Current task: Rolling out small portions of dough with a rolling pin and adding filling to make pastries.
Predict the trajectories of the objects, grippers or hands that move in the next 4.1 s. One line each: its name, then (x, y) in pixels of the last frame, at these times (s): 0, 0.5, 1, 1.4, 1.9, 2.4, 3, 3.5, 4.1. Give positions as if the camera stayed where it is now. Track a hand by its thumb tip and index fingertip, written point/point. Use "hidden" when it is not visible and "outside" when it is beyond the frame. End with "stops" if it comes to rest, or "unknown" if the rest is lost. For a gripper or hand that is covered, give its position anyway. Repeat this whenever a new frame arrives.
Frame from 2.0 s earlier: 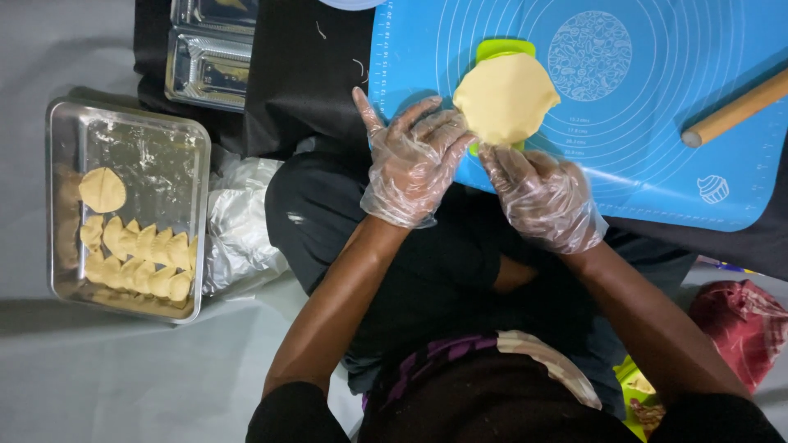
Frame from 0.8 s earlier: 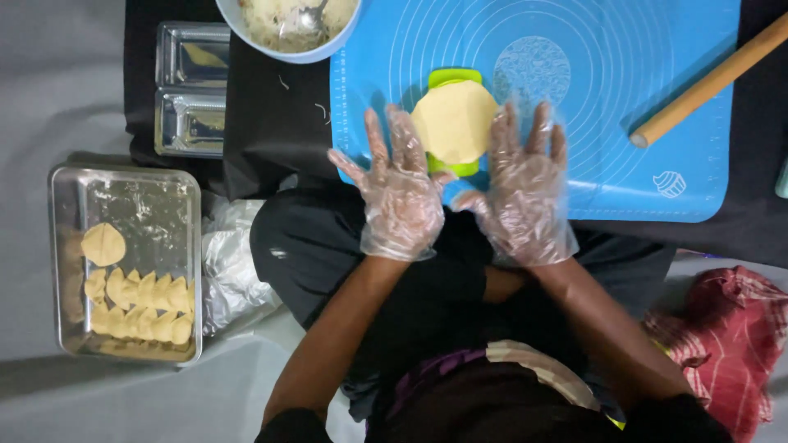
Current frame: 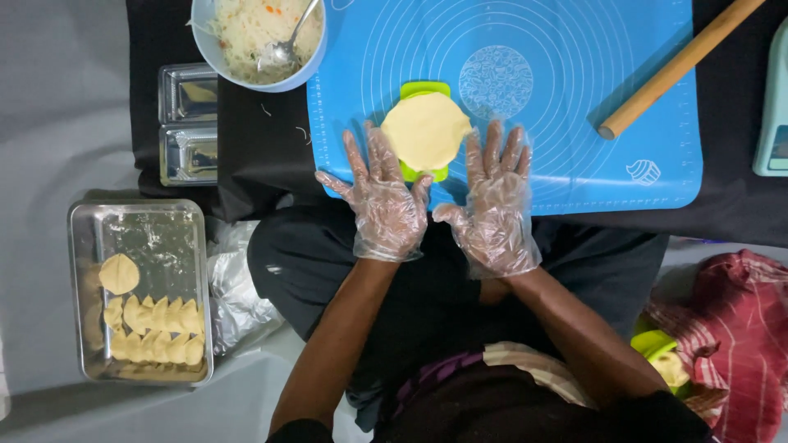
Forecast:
right hand: (425, 218)/(468, 136) (426, 215)/(472, 139) (429, 209)/(470, 134) (450, 176)/(468, 123) (447, 184)/(459, 134) (425, 193)/(428, 123) (427, 207)/(421, 135) (424, 208)/(426, 135) (419, 201)/(424, 120)

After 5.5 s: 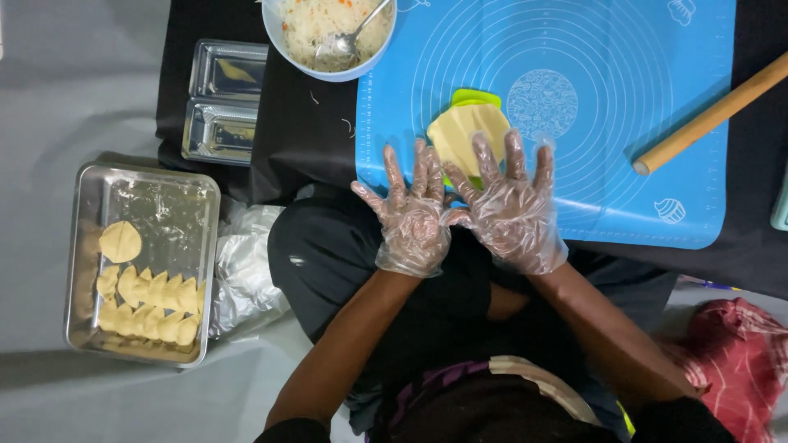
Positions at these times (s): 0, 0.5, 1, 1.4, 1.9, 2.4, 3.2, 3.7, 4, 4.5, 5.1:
flat round dough sheet: (470, 139) (471, 143) (471, 143) (452, 168) (443, 209) (465, 170) (461, 178) (462, 188) stops
green plastic dumpling mold: (470, 139) (470, 139) (470, 139) (453, 171) (439, 204) (463, 166) (458, 166) (458, 176) stops
left hand: (471, 202)/(434, 150) (456, 194)/(433, 150) (447, 227)/(389, 188) (387, 212)/(416, 198) (403, 227)/(402, 206) (462, 194)/(431, 168) (449, 133)/(434, 132) (436, 141)/(434, 142) (433, 132)/(431, 132) (436, 126)/(436, 124) (438, 135)/(434, 137)
right hand: (442, 220)/(440, 164) (447, 225)/(444, 173) (502, 200)/(533, 118) (450, 144)/(446, 92) (459, 169)/(434, 150) (487, 128)/(468, 106) (477, 126)/(474, 112) (478, 133)/(480, 124) (471, 127)/(470, 127) stops

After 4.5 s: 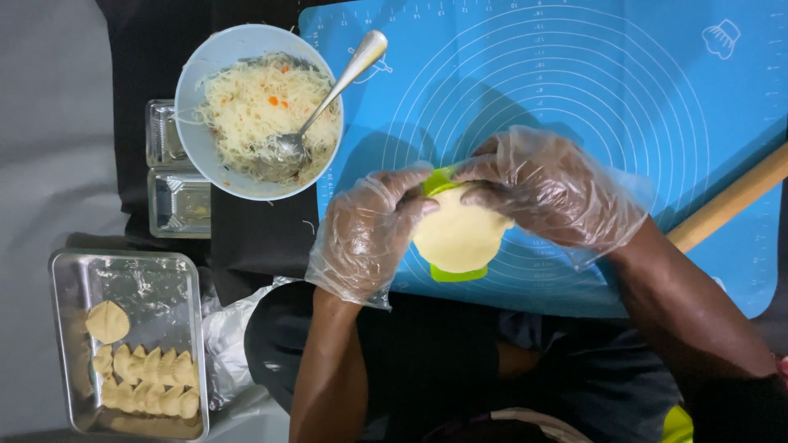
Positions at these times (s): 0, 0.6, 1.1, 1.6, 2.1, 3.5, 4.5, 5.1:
left hand: (429, 194)/(429, 183) (431, 196)/(426, 195) (426, 187)/(421, 194) (441, 194)/(432, 189) (432, 189)/(423, 196) (427, 183)/(419, 190) (416, 197)/(431, 192) (417, 211)/(425, 182)
right hand: (472, 193)/(465, 177) (474, 178)/(466, 174) (465, 170)/(474, 186) (467, 181)/(468, 177) (473, 173)/(464, 175) (466, 174)/(462, 188) (467, 181)/(472, 166) (474, 185)/(468, 167)

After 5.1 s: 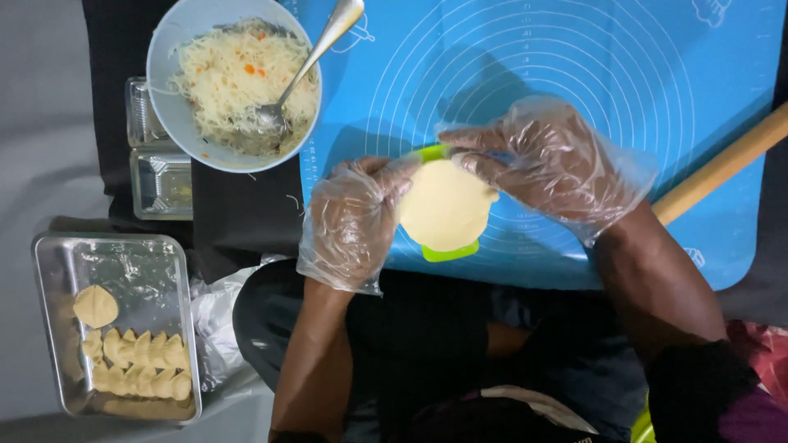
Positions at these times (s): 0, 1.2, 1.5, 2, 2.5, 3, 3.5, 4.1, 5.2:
flat round dough sheet: (446, 206) (462, 245) (457, 241) (440, 225) (430, 235) (387, 268) stops
green plastic dumpling mold: (443, 203) (460, 238) (455, 234) (440, 218) (432, 229) (397, 259) stops
metal spoon: (304, 68) (304, 68) (304, 68) (304, 68) (304, 68) (304, 68) (279, 91) (247, 139) (275, 144)
left hand: (408, 191)/(416, 159) (465, 247)/(428, 142) (458, 248)/(407, 126) (462, 240)/(407, 118) (461, 229)/(409, 112) (458, 211)/(410, 116) (133, 243)/(136, 158) (134, 119)/(116, 46) (121, 128)/(111, 55)
right hand: (464, 162)/(457, 143) (489, 250)/(450, 132) (487, 235)/(444, 92) (483, 255)/(443, 157) (480, 265)/(440, 173) (435, 79)/outside (304, 12)/(329, 60) (312, 119)/(283, 128) (323, 74)/(322, 127)

